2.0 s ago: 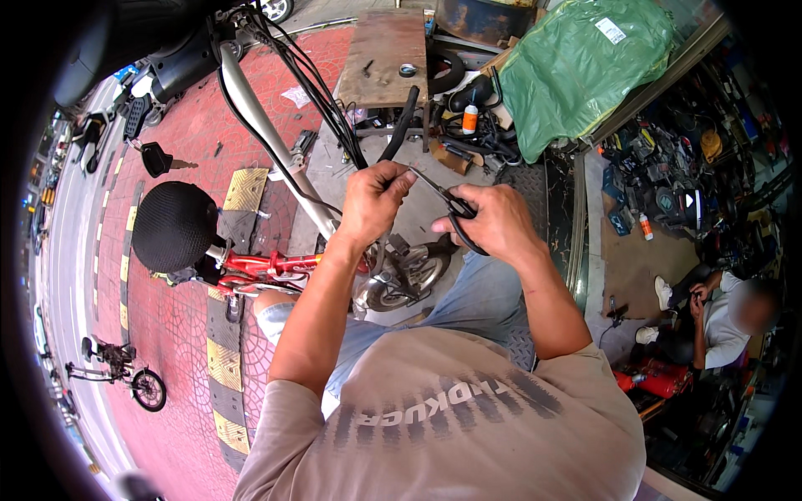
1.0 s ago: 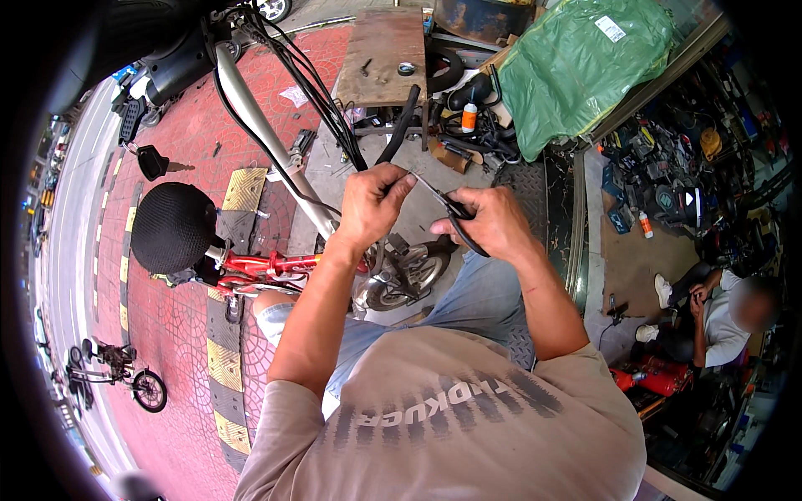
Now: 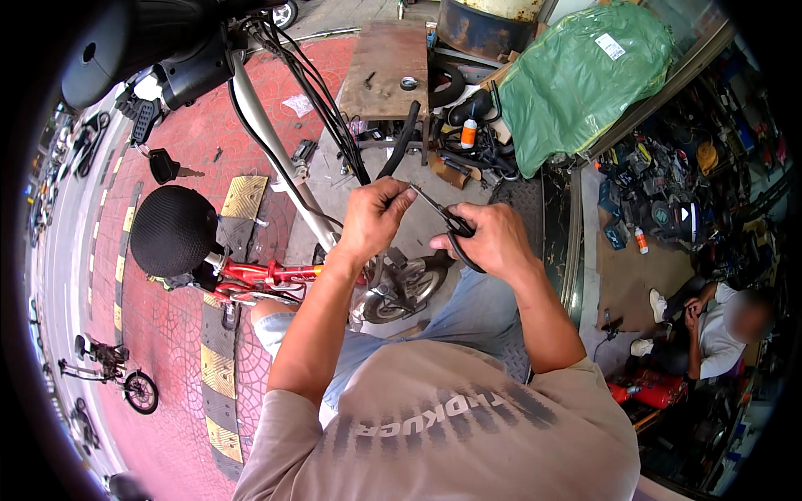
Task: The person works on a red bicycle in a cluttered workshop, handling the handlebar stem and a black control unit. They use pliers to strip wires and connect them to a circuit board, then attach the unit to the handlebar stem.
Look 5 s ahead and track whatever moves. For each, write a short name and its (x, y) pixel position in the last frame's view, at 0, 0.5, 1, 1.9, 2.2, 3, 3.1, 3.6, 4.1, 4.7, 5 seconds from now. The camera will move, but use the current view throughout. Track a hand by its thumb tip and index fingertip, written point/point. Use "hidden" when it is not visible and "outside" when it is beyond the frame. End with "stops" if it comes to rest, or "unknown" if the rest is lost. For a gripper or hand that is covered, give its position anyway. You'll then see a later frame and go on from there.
black-handled scissors: (450, 220) (451, 220) (451, 221) (451, 221) (453, 222) (479, 240) (485, 249) (496, 315) (449, 287) (362, 289) (384, 299)
black sleeved bicycle cable: (390, 168) (389, 167) (391, 166) (389, 168) (389, 168) (397, 170) (378, 180) stops
left hand: (413, 194)/(407, 195) (414, 197)/(409, 195) (415, 197)/(409, 197) (416, 195)/(411, 193) (418, 198)/(412, 197) (407, 200)/(400, 172) (392, 206)/(377, 171) (488, 300)/(496, 313) (458, 273)/(455, 283) (358, 296)/(352, 303) (388, 308)/(379, 314)
right hand: (436, 243)/(455, 218) (439, 246)/(458, 219) (438, 246)/(454, 219) (436, 246)/(457, 221) (440, 245)/(459, 221) (451, 249)/(471, 230) (463, 261)/(485, 255) (489, 346)/(504, 325) (578, 321)/(578, 322) (602, 336)/(609, 340) (605, 338)/(604, 340)

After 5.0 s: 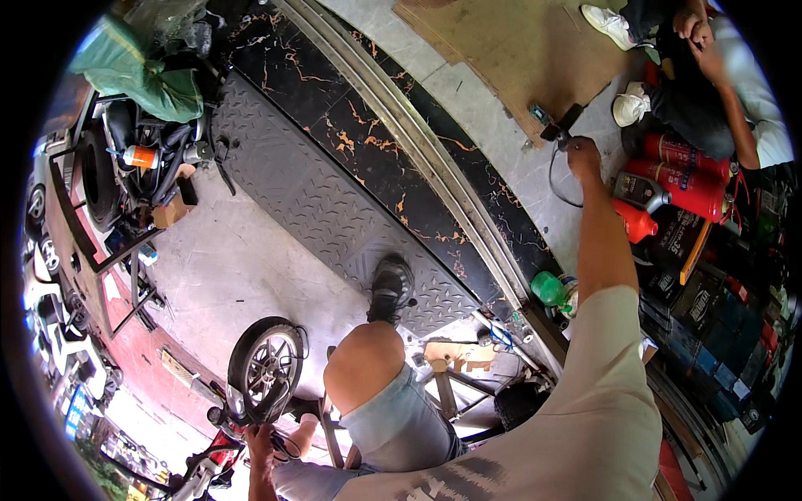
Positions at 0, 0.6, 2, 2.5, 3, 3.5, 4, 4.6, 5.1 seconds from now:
black-handled scissors: (257, 426) (248, 466) outside outside outside (156, 485) (161, 485) (168, 489) (175, 490)
black throttle grip with green circuit board: (558, 127) (333, 497) outside outside outside outside hidden outside outside
left hand: (265, 429)/(268, 437) (228, 445)/(240, 454) outside outside outside (155, 490)/(150, 478) (155, 488)/(151, 477) (163, 488)/(163, 484) (165, 491)/(162, 484)
right hand: (564, 145)/(566, 144) (493, 408)/(466, 429) outside outside outside outside outside outside outside

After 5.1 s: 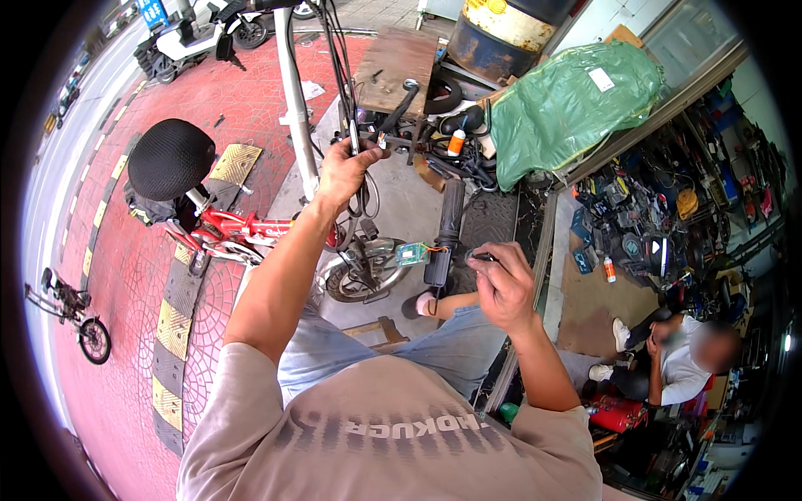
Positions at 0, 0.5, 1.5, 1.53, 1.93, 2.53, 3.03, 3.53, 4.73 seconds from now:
black-handled scissors: (357, 160) (359, 164) (361, 177) (362, 177) (379, 211) (405, 191) (405, 190) (402, 185) hidden
black throttle grip with green circuit board: (446, 239) (455, 172) (463, 189) (463, 189) (463, 189) (463, 189) (463, 189) (463, 189) hidden
left hand: (380, 152)/(377, 149) (381, 155)/(380, 153) (380, 158)/(379, 158) (380, 157)/(380, 158) (381, 151)/(383, 149) (374, 147)/(375, 143) (376, 147)/(377, 145) (379, 149)/(380, 147) (477, 203)/(466, 199)
right hand: (483, 271)/(479, 263) (473, 181)/(478, 168) (377, 193)/(370, 194) (375, 197)/(368, 197) (373, 228)/(374, 230) (389, 191)/(407, 203) (391, 195)/(410, 205) (387, 194)/(412, 202) (444, 259)/(438, 260)

